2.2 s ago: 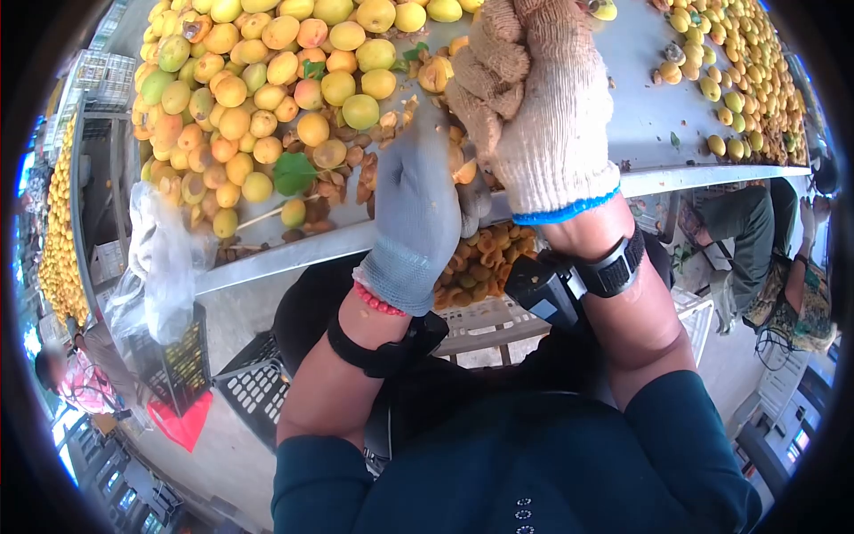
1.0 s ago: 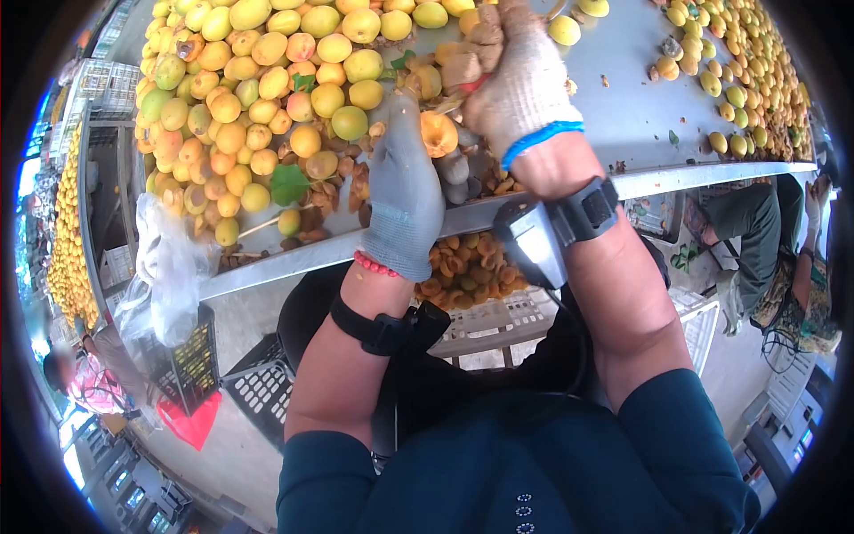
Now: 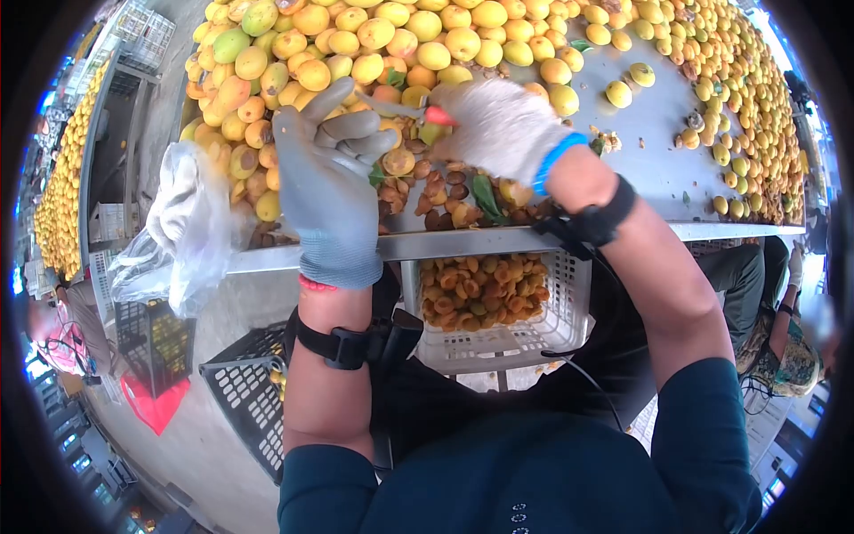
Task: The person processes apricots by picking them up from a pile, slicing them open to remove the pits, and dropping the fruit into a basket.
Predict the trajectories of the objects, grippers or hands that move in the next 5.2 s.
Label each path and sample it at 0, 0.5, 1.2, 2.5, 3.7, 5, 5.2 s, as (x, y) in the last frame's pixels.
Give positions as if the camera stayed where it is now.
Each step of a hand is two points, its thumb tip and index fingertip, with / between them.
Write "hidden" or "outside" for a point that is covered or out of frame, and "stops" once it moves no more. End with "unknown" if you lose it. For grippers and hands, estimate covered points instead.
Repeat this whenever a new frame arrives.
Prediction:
curved knife with red handle: (416, 113) (497, 107) (648, 218) (474, 63) (572, 115) (476, 199) (471, 190)
green apricot: (416, 100) (476, 135) (224, 427) hidden hidden hidden hidden
yellow apricot with brown spot: hidden hidden hidden (444, 93) (407, 114) (415, 133) (416, 122)
left hand: (273, 115)/(343, 90) (333, 119)/(380, 107) (222, 426)/(223, 404) (351, 119)/(396, 111) (405, 156)/(394, 78) (402, 180)/(406, 81) (395, 156)/(411, 85)
right hand: (449, 141)/(451, 120) (479, 159)/(480, 120) (619, 235)/(598, 218) (477, 97)/(489, 96) (533, 142)/(507, 127) (438, 253)/(443, 224) (441, 248)/(434, 233)

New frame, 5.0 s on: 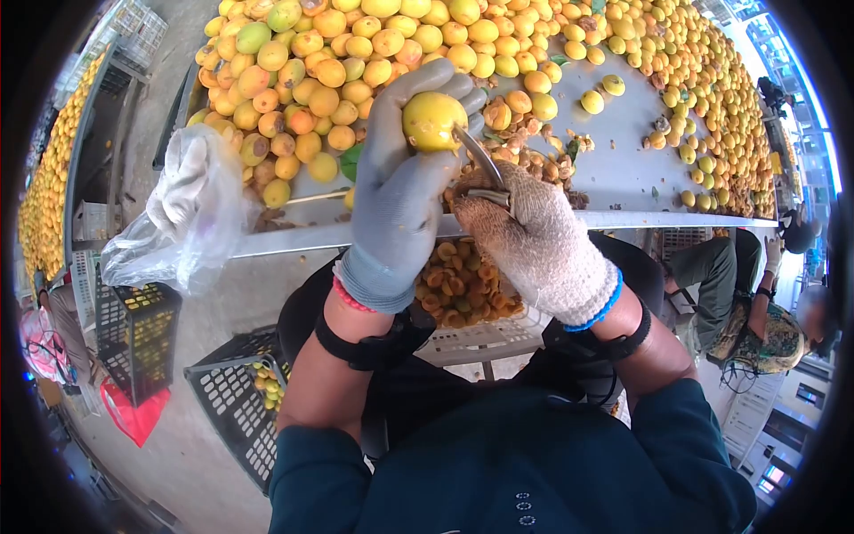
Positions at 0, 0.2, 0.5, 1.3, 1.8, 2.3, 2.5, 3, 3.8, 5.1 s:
curved knife with red handle: (490, 170) (492, 156) (518, 155) (497, 164) (487, 163) (480, 156) (473, 160) (489, 158) (469, 175) (538, 124)
yellow apricot with brown spot: (434, 121) (431, 114) (438, 115) (443, 120) (446, 122) (449, 117) (442, 122) (447, 124) (442, 146) (484, 157)
left hand: (441, 145)/(447, 73) (433, 128)/(441, 79) (448, 127)/(459, 75) (453, 115)/(475, 92) (437, 103)/(480, 109) (422, 96)/(469, 93) (412, 94)/(482, 102) (431, 99)/(479, 109) (441, 104)/(473, 112) (488, 168)/(511, 104)
right hand: (460, 211)/(460, 192) (472, 196)/(458, 194) (539, 201)/(498, 232) (479, 205)/(462, 234) (478, 214)/(472, 234) (466, 198)/(469, 230) (459, 196)/(463, 228) (474, 196)/(472, 225) (455, 206)/(441, 215) (504, 167)/(507, 162)

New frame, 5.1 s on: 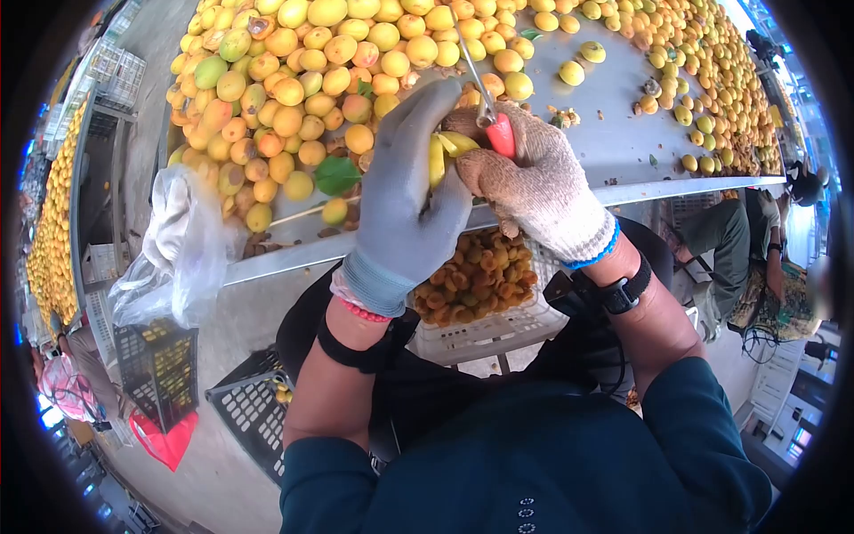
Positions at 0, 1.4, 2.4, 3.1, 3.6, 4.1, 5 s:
curved knife with red handle: (490, 109) (488, 127) (448, 141) (415, 128) (466, 112) (447, 24) (521, 149)
yellow apricot with brown spot: (448, 152) (439, 147) (439, 178) (417, 163) (435, 170) (500, 250) hidden
golden yellow apricot: hidden hidden hidden hidden hidden (427, 111) (385, 127)
left hand: (443, 167)/(451, 94) (440, 147)/(441, 137) (432, 149)/(429, 115) (408, 132)/(397, 106) (402, 133)/(432, 112) (329, 110)/(381, 91) (335, 119)/(389, 79)
right hand: (456, 164)/(463, 156) (456, 156)/(458, 161) (547, 0)/(518, 45) (477, 14)/(465, 30) (431, 129)/(426, 137) (454, 50)/(461, 36) (491, 194)/(482, 183)

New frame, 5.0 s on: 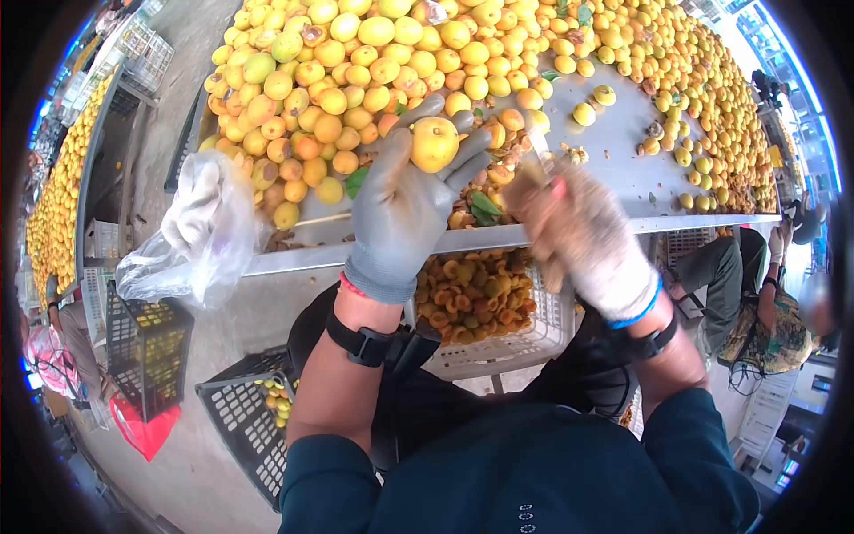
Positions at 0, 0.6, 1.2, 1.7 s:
curved knife with red handle: (548, 174) (475, 199) (483, 192) (553, 257)
golden yellow apricot: (434, 144) (437, 150) (449, 152) (531, 207)
left hand: (395, 130)/(440, 103) (392, 139)/(448, 107) (429, 132)/(474, 127) (502, 183)/(552, 161)
right hand: (523, 207)/(513, 199) (467, 244)/(457, 252) (468, 225)/(460, 252) (542, 292)/(516, 311)

